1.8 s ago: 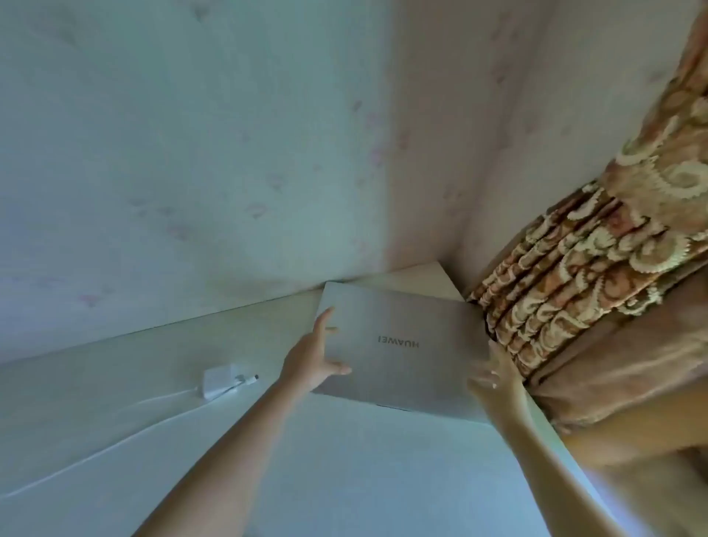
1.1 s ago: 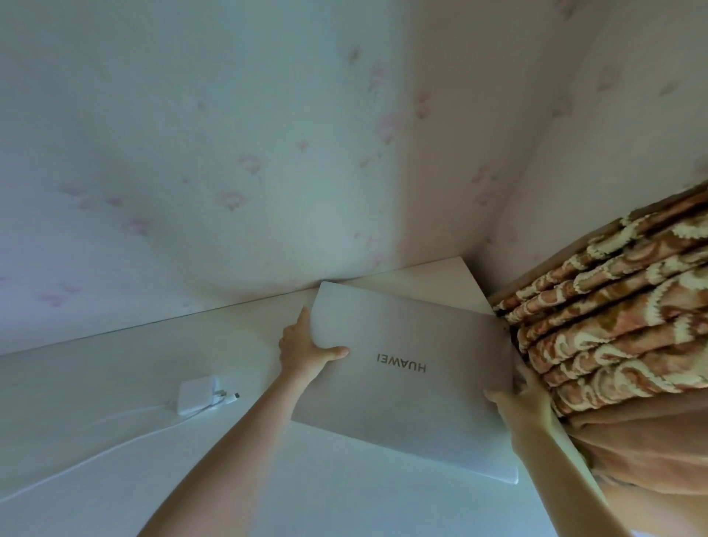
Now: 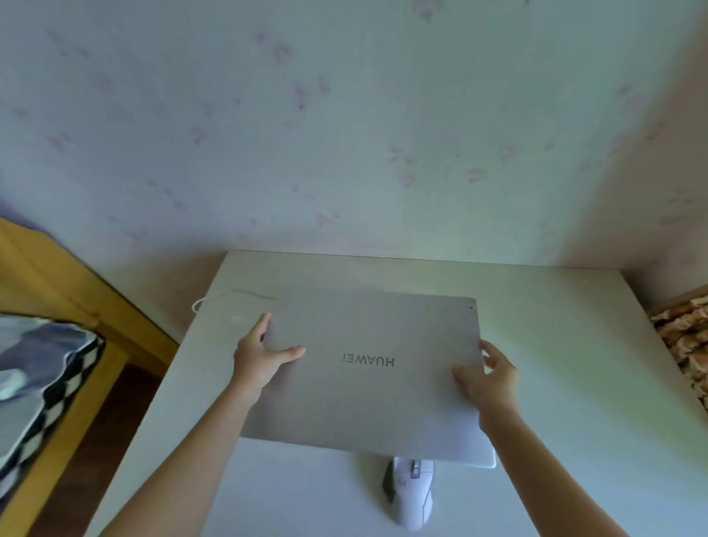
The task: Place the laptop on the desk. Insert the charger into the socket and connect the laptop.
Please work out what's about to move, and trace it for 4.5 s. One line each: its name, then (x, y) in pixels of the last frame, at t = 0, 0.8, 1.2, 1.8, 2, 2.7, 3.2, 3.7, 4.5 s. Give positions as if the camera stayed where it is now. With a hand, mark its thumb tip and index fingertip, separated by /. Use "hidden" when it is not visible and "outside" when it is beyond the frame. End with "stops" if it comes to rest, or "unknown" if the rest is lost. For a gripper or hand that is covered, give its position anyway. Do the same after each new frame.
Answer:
silver Huawei laptop: (370, 368) (250, 453) (249, 449) (245, 427) stops
white charger with cable: (221, 295) (221, 295) (221, 295) (221, 295) (221, 295) (221, 295) (334, 235) (72, 268) outside
left hand: (303, 351)/(268, 317) (191, 439)/(177, 394) (192, 430)/(180, 388) (220, 402)/(214, 364) (259, 392)/(256, 351) (400, 309)/(402, 286) (386, 316)/(378, 298) (249, 302)/(239, 293) outside
right hand: (458, 371)/(472, 341) (336, 465)/(351, 436) (332, 459)/(349, 435) (327, 447)/(359, 414) (336, 437)/(360, 402) (394, 329)/(408, 307) (385, 327)/(403, 308) (268, 312)/(272, 289) outside

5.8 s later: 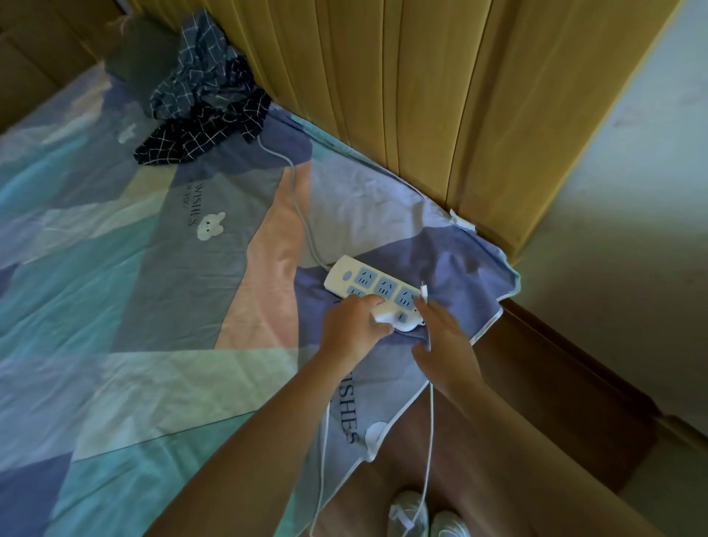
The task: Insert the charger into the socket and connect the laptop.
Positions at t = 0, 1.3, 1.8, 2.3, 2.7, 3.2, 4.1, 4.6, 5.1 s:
white charger with cable: (384, 313) (405, 307) (384, 341) outside outside outside outside outside outside
left hand: (394, 325)/(382, 297) (419, 317)/(411, 279) (643, 416)/(646, 393) unknown
right hand: (421, 342)/(417, 298) (431, 338)/(431, 282) (547, 455)/(586, 395) unknown

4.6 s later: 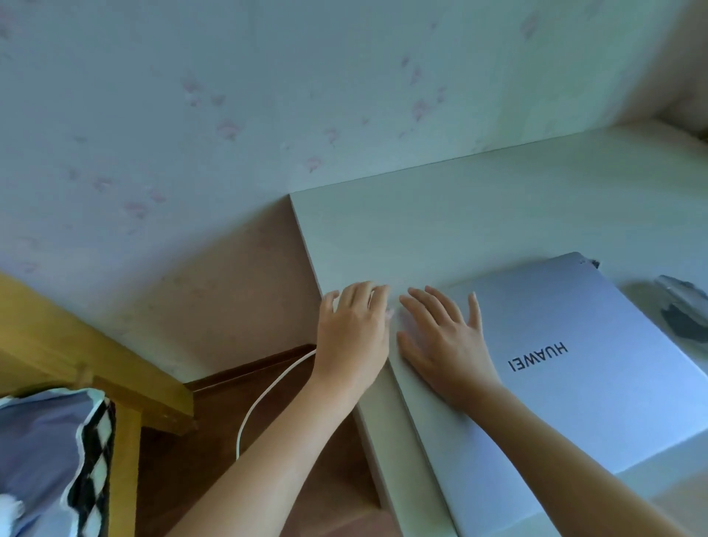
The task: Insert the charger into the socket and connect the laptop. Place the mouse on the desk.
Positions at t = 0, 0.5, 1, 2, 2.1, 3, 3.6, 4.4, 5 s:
white wireless mouse: (686, 316) (686, 316) (686, 316) (686, 316) (686, 316) (686, 316) (686, 316) (677, 270) (706, 268)
small USB receiver: (595, 264) (595, 264) (590, 262) (598, 272) (599, 273) (603, 276) (606, 278) hidden hidden
left hand: (388, 309)/(384, 292) (565, 320)/(542, 298) (588, 262)/(570, 255) (579, 255)/(572, 257) (581, 251)/(573, 259) (581, 249)/(574, 255) (575, 252)/(568, 255) (660, 294)/(621, 280) outside/(668, 235)
right hand: (401, 334)/(402, 301) (588, 306)/(592, 272) (599, 269)/(584, 248) (609, 273)/(609, 263) (608, 274)/(608, 267) (611, 277)/(622, 265) (620, 283)/(617, 270) (693, 292)/(687, 261) outside/(699, 235)

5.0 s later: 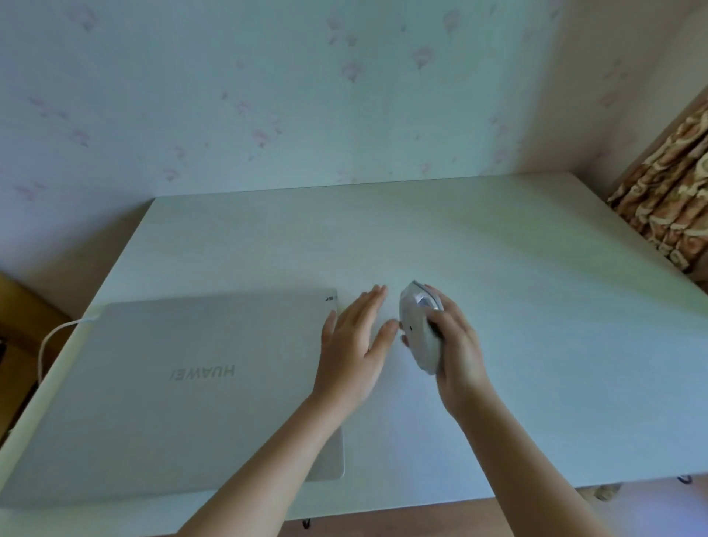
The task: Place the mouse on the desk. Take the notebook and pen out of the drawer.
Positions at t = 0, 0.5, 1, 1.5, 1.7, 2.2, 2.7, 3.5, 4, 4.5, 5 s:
white wireless mouse: (419, 327) (410, 338) (410, 346) (394, 338) (393, 342) (387, 335) (400, 351) (400, 351) (400, 351) (400, 351) hidden
left hand: (392, 320)/(384, 284) (420, 324)/(409, 285) (405, 327)/(411, 293) (355, 341)/(342, 309) (348, 344)/(335, 315) (356, 345)/(335, 315) (352, 368)/(336, 330) unknown
right hand: (425, 307)/(416, 291) (421, 316)/(390, 297) (417, 319)/(396, 305) (378, 354)/(391, 316) (376, 365)/(383, 328) (373, 369)/(389, 331) (418, 366)/(421, 329) unknown

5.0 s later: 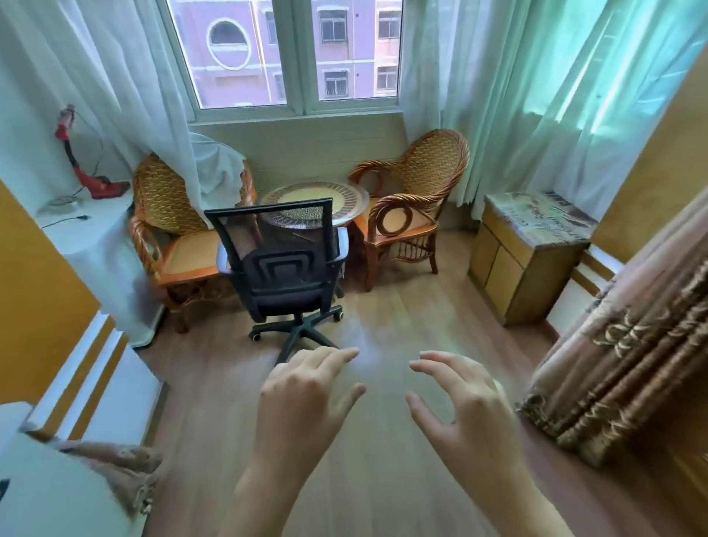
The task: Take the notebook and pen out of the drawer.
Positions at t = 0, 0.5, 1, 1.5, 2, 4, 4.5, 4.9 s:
light wooden drawer: (507, 236) (507, 236) (507, 236) (507, 236) (507, 236) (492, 232) (496, 223) (495, 224)
left hand: (362, 396)/(354, 357) (415, 263)/(413, 242) (454, 215)/(454, 202) (465, 190)/(464, 179) (478, 170)/(479, 164) (481, 224)/(479, 233) (495, 220)/(495, 222) (491, 220)/(485, 221)
right hand: (413, 396)/(411, 368) (452, 261)/(452, 251) (485, 209)/(487, 202) (492, 178)/(492, 172) (496, 171)/(498, 164) (506, 215)/(514, 212) stops

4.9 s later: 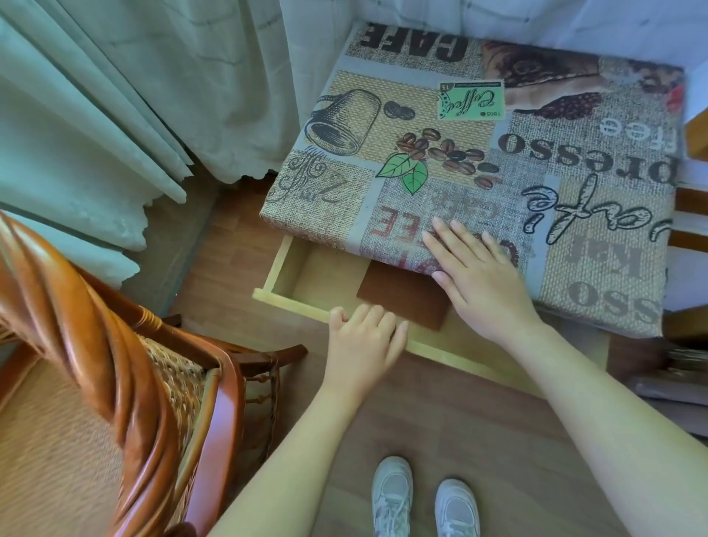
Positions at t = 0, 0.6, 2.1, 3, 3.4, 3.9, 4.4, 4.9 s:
light wooden drawer: (426, 327) (426, 368) stops
brown notebook with pen: (404, 295) (404, 295) (409, 318) (402, 338) (371, 361) (395, 290) (474, 195) (473, 195)
left hand: (397, 314)/(383, 335) (389, 368)/(374, 393) (406, 350)/(379, 285) (389, 373)/(365, 303) (360, 406)/(330, 327) (378, 344)/(343, 257) (452, 218)/(426, 172) (439, 284)/(419, 231)
right hand: (438, 271)/(431, 233) (440, 270)/(431, 234) (423, 341)/(442, 307) (421, 355)/(442, 323) (394, 383)/(415, 343) (423, 316)/(449, 273) (504, 209)/(529, 189) (447, 265)/(460, 222)

